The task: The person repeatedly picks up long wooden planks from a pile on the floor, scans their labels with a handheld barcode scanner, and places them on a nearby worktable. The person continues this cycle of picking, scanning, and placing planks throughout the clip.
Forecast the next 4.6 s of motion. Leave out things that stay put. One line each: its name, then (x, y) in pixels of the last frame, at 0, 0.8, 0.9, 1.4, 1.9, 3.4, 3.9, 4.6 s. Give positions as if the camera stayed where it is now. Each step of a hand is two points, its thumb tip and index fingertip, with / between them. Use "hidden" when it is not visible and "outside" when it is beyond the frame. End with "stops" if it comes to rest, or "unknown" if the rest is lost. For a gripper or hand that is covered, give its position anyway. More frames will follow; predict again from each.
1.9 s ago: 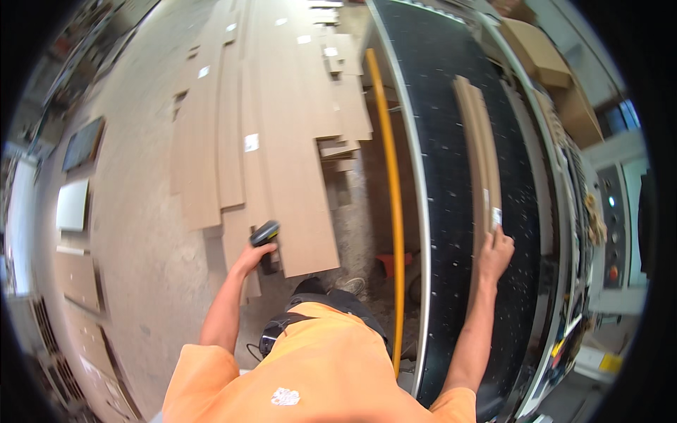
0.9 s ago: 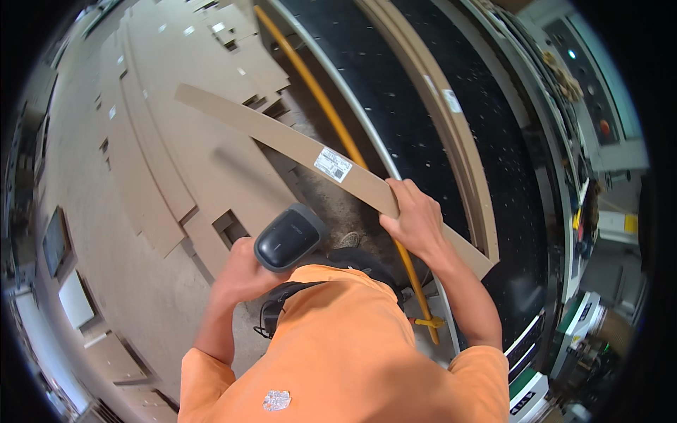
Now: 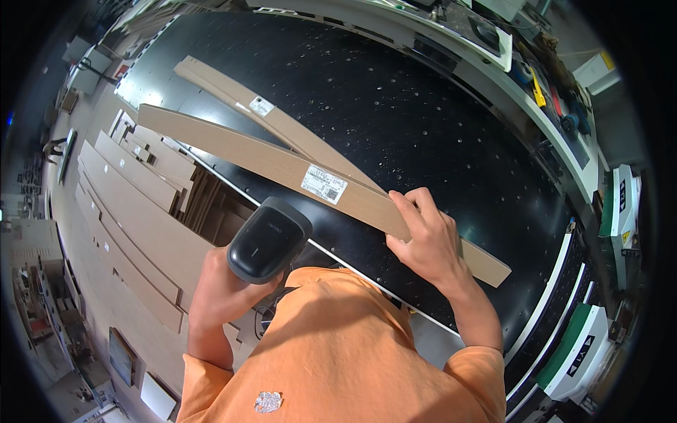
black handheld barcode scanner: (264, 243) (267, 209) (266, 206) (266, 196) (260, 195) (266, 196) (255, 171) (247, 146)
long narrow labelled wooden plank: (328, 186) (416, 172) (416, 173) (450, 162) (503, 148) (527, 142) (493, 110) (493, 110)
bundle of narrow wooden planks: (275, 119) (275, 119) (275, 119) (275, 119) (275, 119) (275, 119) (279, 123) (333, 235)
left hand: (277, 275)/(266, 267) (275, 221)/(276, 216) (272, 215)/(273, 212) (260, 194)/(265, 192) (256, 190)/(262, 192) (265, 190)/(270, 195) (252, 152)/(251, 170) (358, 238)/(375, 255)
right hand: (395, 234)/(395, 195) (449, 190)/(434, 212) (446, 189)/(432, 211) (462, 185)/(461, 186) (517, 179)/(525, 169) (519, 158)/(525, 157) (351, 187)/(352, 145) (393, 364)/(416, 345)

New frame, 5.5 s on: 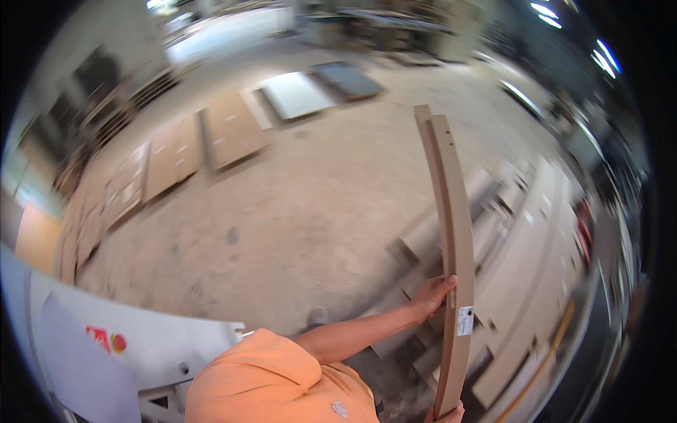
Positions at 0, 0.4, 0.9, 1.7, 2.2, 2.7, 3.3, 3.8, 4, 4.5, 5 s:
bundle of narrow wooden planks: (459, 286) (261, 184) (137, 243) (75, 277) (58, 297) (43, 288) (36, 279) (37, 267) (40, 263) (40, 255) (49, 249)
narrow wooden plank with drilled holes: hidden hidden hidden hidden (62, 269) (73, 235) (62, 231) (64, 222) (69, 217) (79, 217) (79, 216)
left hand: (453, 275)/(457, 291) (231, 182)/(250, 188) (129, 256)/(142, 244) (71, 292)/(78, 283) (55, 301)/(58, 300) (41, 292)/(44, 290) (34, 284)/(37, 283) (34, 269)/(38, 272) (37, 266)/(41, 267) (44, 254)/(48, 257) (47, 249)/(52, 251)
right hand: (435, 407)/(459, 400) (341, 264)/(349, 241) (197, 196)/(192, 186) (99, 222)/(101, 220) (71, 242)/(77, 240) (72, 242)/(76, 241) (61, 242)/(63, 243) (63, 234)/(66, 233) (68, 232)/(71, 230) (79, 236)/(79, 232) (61, 239)/(65, 240)

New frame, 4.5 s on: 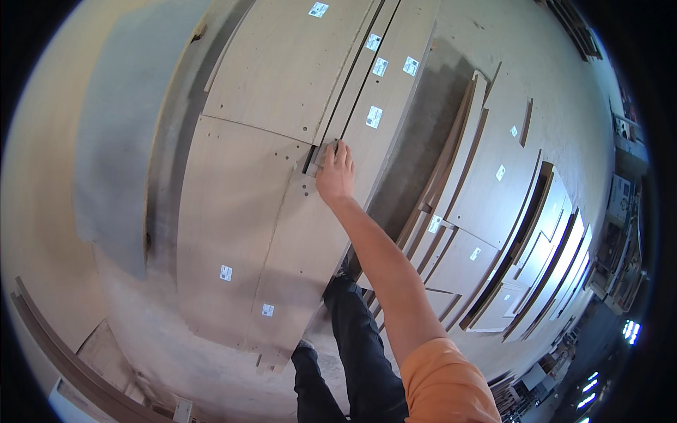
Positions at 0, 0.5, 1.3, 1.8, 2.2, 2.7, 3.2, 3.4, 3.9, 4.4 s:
bundle of narrow wooden planks: (85, 381) (188, 399) (242, 310) (202, 364) (203, 371) (205, 371) (191, 357) (190, 341) (285, 225) (262, 225)
narrow wooden plank with drilled holes: hidden hidden (337, 368) (320, 417) outside outside (415, 78) (387, 36) (415, 10) (415, 10)
left hand: outside/(201, 416) (170, 394)/(192, 367) (222, 318)/(246, 309) (194, 370)/(211, 363) (197, 382)/(216, 374) (196, 377)/(217, 371) (184, 364)/(204, 350) (190, 355)/(210, 338) (291, 217)/(301, 228) (285, 236)/(286, 246)
right hand: (326, 170)/(333, 146) (296, 310)/(293, 266) outside/(405, 413) (351, 413)/(369, 396) (333, 404)/(350, 385) (348, 410)/(366, 389) (354, 199)/(376, 189) (340, 141)/(356, 127) (359, 406)/(370, 362) (380, 246)/(398, 242)

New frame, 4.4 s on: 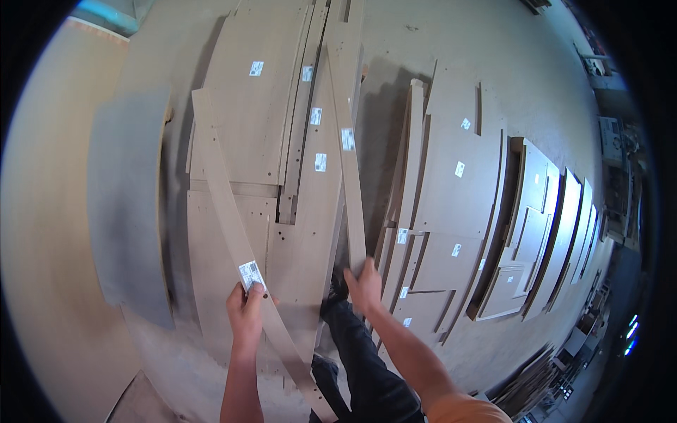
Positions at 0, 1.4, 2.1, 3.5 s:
bundle of narrow wooden planks: (250, 275) (340, 112) (340, 112) hidden
narrow wooden plank with drilled holes: (348, 145) (302, 88) (302, 88) hidden
left hand: (258, 283)/(262, 288) (260, 369)/(261, 373) outside outside
right hand: (346, 271)/(363, 264) (313, 216)/(319, 202) (389, 413)/(392, 409) outside

